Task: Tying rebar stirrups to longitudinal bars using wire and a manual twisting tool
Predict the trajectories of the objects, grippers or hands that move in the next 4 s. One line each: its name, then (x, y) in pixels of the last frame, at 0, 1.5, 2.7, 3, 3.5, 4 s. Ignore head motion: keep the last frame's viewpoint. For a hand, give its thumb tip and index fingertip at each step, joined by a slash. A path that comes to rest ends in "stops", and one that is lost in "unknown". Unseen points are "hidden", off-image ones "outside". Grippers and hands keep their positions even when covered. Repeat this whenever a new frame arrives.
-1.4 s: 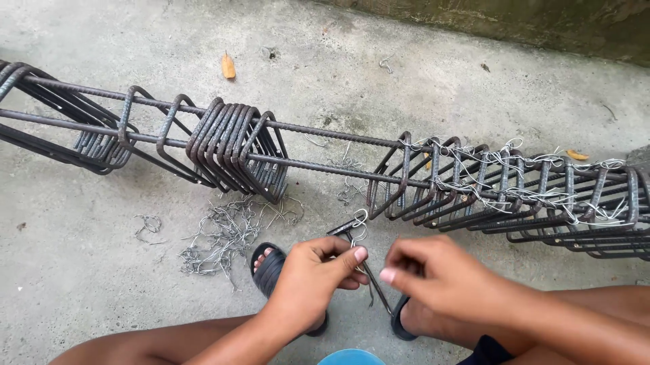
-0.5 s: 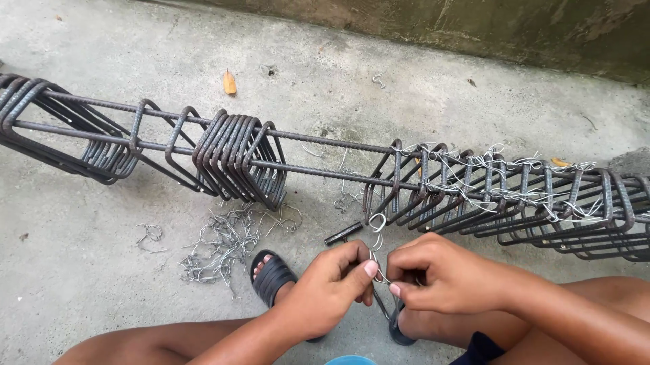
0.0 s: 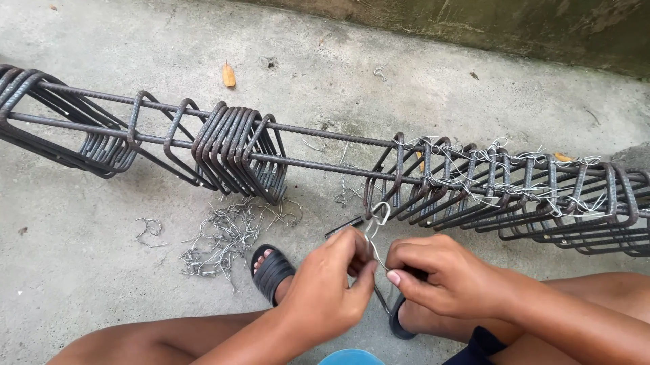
short piece of silver tie wire: (374, 233) (384, 281) (347, 225) (358, 232) (381, 247) (380, 271)
left hand: (370, 271)/(364, 262) (360, 285)/(357, 315) (348, 230)/(347, 206) (381, 271)/(382, 242) (376, 279)/(368, 250) (370, 293)/(359, 306)
right hand: (393, 280)/(398, 283) (403, 308)/(388, 284) (382, 267)/(360, 240) (393, 233)/(394, 256) (395, 261)/(413, 279) (397, 282)/(428, 288)

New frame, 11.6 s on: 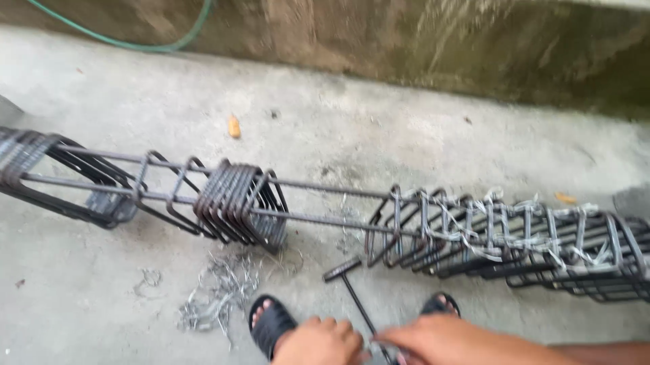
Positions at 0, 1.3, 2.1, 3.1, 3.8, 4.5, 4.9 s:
black T-shaped metal twisting tool: (359, 304) (358, 287) (350, 256) (345, 273) (347, 270) (355, 288) (366, 279)
left hand: (357, 348)/(346, 342) (322, 276)/(329, 293) (324, 279)/(330, 296) (326, 283)/(330, 298) (326, 285)/(328, 300) (327, 286)/(333, 297) (332, 282)/(337, 293)
right hand: (407, 348)/(374, 324) (367, 306)/(364, 307) (356, 276)/(362, 289) (356, 287)/(366, 296) (357, 285)/(366, 293) (365, 303)/(374, 312) (376, 296)/(384, 307)

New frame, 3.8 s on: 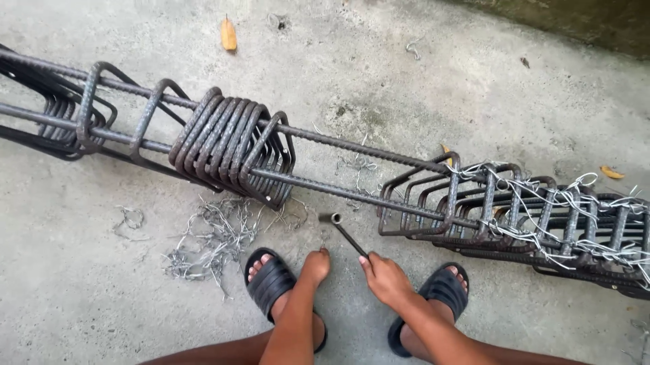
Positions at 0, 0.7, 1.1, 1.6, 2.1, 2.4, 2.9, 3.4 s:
short piece of silver tie wire: (324, 242) (328, 242) (330, 242) (342, 250) (342, 244) (345, 248) (343, 248) (339, 238)
black T-shaped metal twisting tool: (354, 244) (360, 264) (373, 253) (378, 254) (373, 250) (375, 253) (377, 263) (383, 260)
left hand: (323, 248)/(324, 262) (327, 251)/(332, 264) (332, 248)/(337, 260) (340, 252)/(342, 265) (339, 249)/(344, 263) (340, 251)/(345, 266) (340, 251)/(346, 265) (336, 240)/(347, 253)
right hand: (363, 261)/(372, 269) (369, 280)/(378, 288) (381, 271)/(387, 281) (387, 270)/(392, 280) (385, 272)/(393, 280) (386, 274)/(395, 282) (386, 280)/(394, 286) (392, 281)/(397, 290)

